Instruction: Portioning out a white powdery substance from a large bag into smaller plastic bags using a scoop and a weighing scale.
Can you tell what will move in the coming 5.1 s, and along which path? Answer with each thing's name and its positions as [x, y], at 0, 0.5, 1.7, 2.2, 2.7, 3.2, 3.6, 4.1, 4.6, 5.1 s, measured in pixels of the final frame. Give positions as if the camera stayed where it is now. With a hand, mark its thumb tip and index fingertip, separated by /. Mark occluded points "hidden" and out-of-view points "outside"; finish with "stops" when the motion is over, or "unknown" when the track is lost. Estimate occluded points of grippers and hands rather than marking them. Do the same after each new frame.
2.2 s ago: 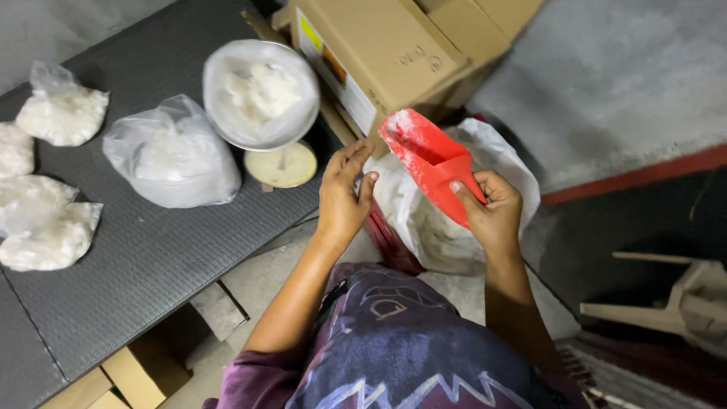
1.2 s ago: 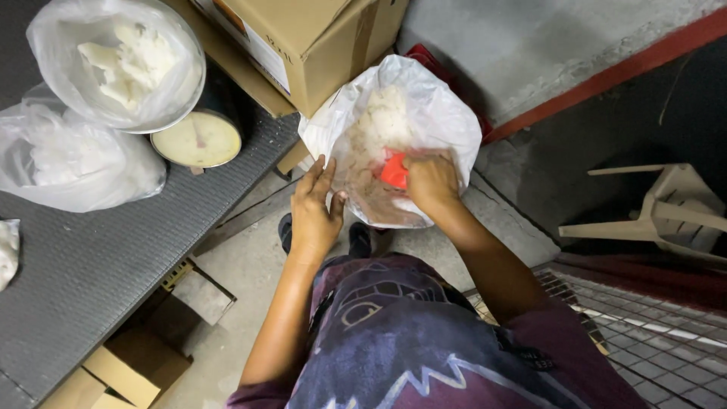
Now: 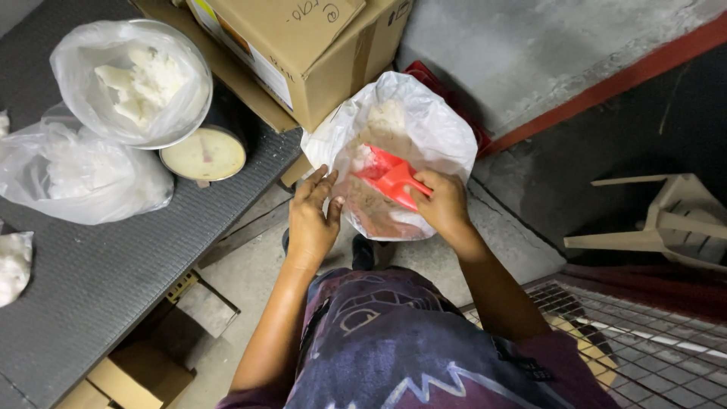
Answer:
red plastic scoop: [389, 176] [383, 161] [157, 93] [117, 69] [119, 103] [123, 83] [143, 77] [293, 118] [421, 136] [414, 165]
left hand: [339, 200]/[335, 172] [313, 173]/[297, 139] [156, 155]/[109, 126] [150, 149]/[112, 120] [145, 145]/[106, 112] [141, 147]/[88, 110] [131, 148]/[48, 116] [248, 157]/[191, 114] [357, 175]/[331, 134] [371, 199]/[353, 164]
right hand: [407, 187]/[416, 180] [413, 179]/[423, 178] [186, 96]/[182, 81] [133, 80]/[144, 81] [132, 95]/[140, 94] [144, 84]/[146, 83] [187, 93]/[185, 80] [326, 136]/[338, 133] [448, 158]/[458, 161] [426, 173]/[425, 168]

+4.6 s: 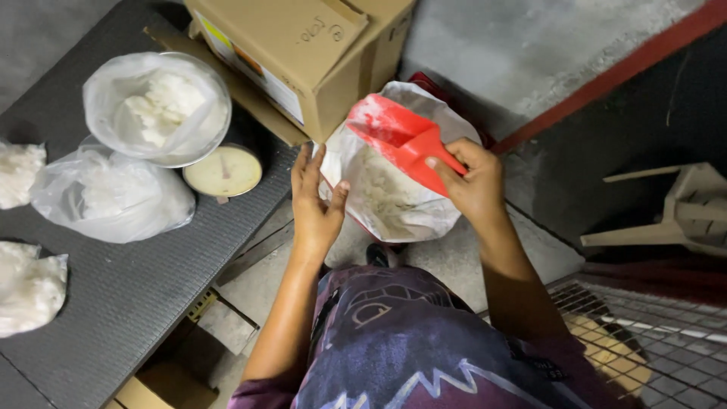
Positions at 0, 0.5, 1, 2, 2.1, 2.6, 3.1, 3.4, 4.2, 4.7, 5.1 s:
red plastic scoop: [403, 141] [405, 169] [394, 167] [382, 170] [386, 171] [412, 180] [340, 162] [225, 128] [98, 100] [83, 95] [159, 106]
left hand: [346, 182]/[318, 146] [363, 204]/[343, 172] [363, 203]/[342, 171] [366, 202]/[346, 170] [364, 202]/[345, 171] [337, 188]/[324, 161] [254, 182]/[236, 157] [137, 175]/[107, 152] [126, 154]/[97, 131] [108, 161]/[73, 136] [113, 175]/[50, 153]
right hand: [431, 160]/[440, 162] [418, 175]/[416, 171] [406, 177]/[407, 169] [395, 180]/[394, 170] [401, 184]/[403, 171] [441, 198]/[448, 194] [377, 176]/[388, 170] [267, 135]/[276, 130] [114, 94]/[116, 93] [112, 93]/[107, 89] [198, 111]/[202, 107]

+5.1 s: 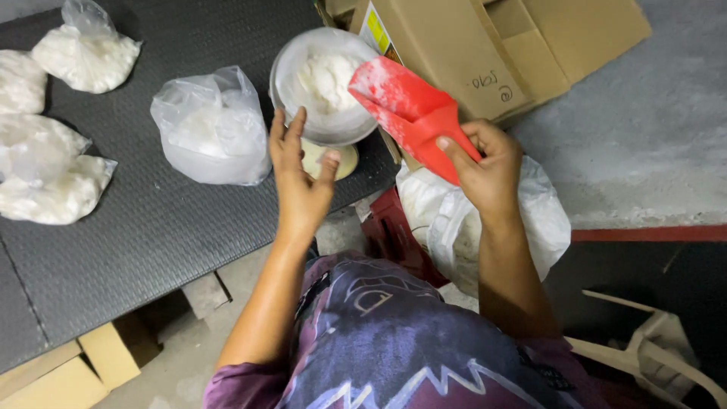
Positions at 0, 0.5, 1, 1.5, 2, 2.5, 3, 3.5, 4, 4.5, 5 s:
red plastic scoop: [411, 117] [517, 189] [567, 247] [523, 216] [516, 212] [517, 217] [563, 266] [535, 247] [443, 158] [398, 98] [376, 78]
left hand: [336, 154]/[302, 111] [464, 213]/[452, 172] [522, 259]/[526, 226] [515, 263]/[513, 229] [519, 261]/[514, 228] [525, 262]/[518, 229] [513, 252]/[517, 222] [479, 231]/[483, 197] [371, 172]/[359, 134] [335, 150]/[310, 104] [348, 147]/[324, 108]
right hand: [444, 139]/[451, 139] [542, 213]/[550, 217] [585, 271]/[592, 274] [535, 231]/[530, 229] [519, 228]/[524, 224] [524, 233]/[526, 225] [575, 292]/[583, 292] [560, 277]/[574, 278] [477, 182]/[489, 184] [422, 117]/[435, 109] [390, 88]/[389, 86]

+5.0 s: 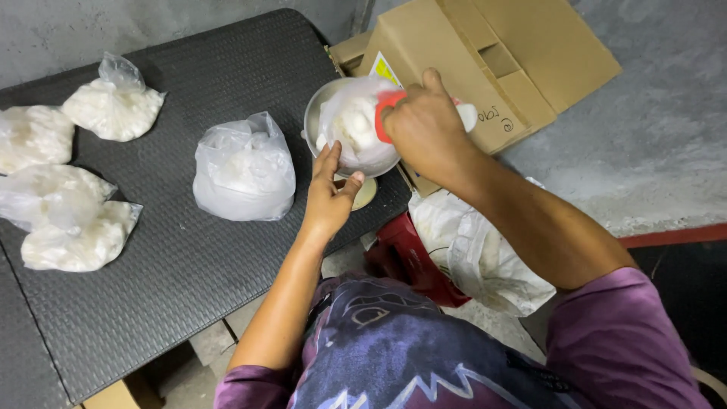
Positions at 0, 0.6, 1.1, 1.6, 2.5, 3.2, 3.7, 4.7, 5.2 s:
red plastic scoop: [386, 115] [420, 134] [524, 223] [536, 273] [520, 271] [561, 257] [503, 190] [389, 112] [384, 104]
left hand: [361, 175]/[337, 142] [357, 180]/[335, 142] [456, 231]/[444, 194] [497, 285]/[493, 244] [490, 277]/[488, 241] [493, 248]/[493, 213] [413, 207]/[403, 167] [359, 161]/[340, 126] [352, 159]/[337, 126]
right hand: [399, 122]/[397, 121] [450, 154]/[462, 148] [553, 244]/[563, 247] [549, 281]/[545, 273] [535, 283]/[539, 273] [587, 276]/[597, 275] [533, 208]/[545, 206] [411, 104]/[399, 105] [405, 97]/[398, 96]

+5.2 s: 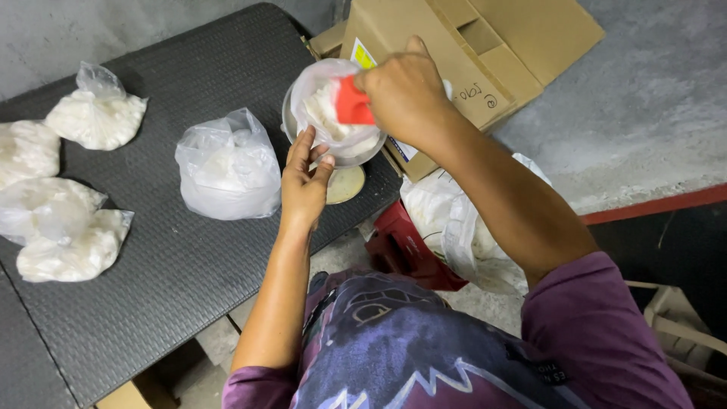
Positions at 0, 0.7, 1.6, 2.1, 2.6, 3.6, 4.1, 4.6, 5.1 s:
red plastic scoop: [354, 101] [455, 154] [563, 240] [514, 237] [502, 232] [539, 225] [447, 144] [398, 111] [363, 95]
left hand: [331, 159]/[312, 127] [370, 177]/[355, 144] [515, 245]/[523, 219] [512, 250]/[510, 226] [516, 251]/[513, 225] [491, 226]/[489, 193] [389, 181]/[375, 145] [349, 166]/[325, 132] [347, 155]/[323, 127]
right hand: [375, 93]/[368, 92] [484, 169]/[494, 173] [578, 253]/[584, 249] [526, 251]/[526, 241] [513, 249]/[516, 243] [572, 244]/[583, 246] [483, 162]/[491, 160] [418, 118]/[422, 104] [383, 93]/[389, 97]

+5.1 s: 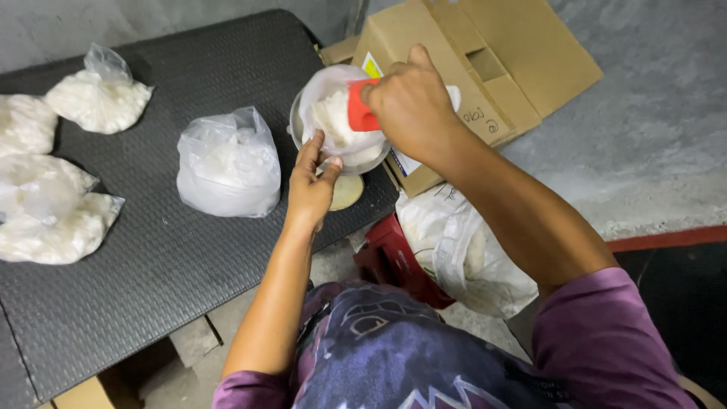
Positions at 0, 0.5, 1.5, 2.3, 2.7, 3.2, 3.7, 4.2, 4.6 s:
red plastic scoop: [363, 106] [399, 115] [558, 252] [496, 240] [485, 233] [492, 238] [540, 267] [517, 229] [444, 158]
left hand: [341, 161]/[321, 132] [335, 167]/[314, 130] [490, 244]/[495, 215] [479, 261]/[481, 240] [481, 260]/[484, 241] [476, 259]/[477, 236] [484, 253]/[487, 229] [462, 219]/[464, 187] [372, 171]/[366, 137]
right hand: [382, 107]/[387, 111] [425, 138]/[435, 130] [581, 274]/[590, 280] [508, 254]/[509, 248] [495, 244]/[493, 243] [501, 253]/[504, 246] [563, 289]/[569, 289] [546, 250]/[554, 250] [474, 176]/[483, 175]

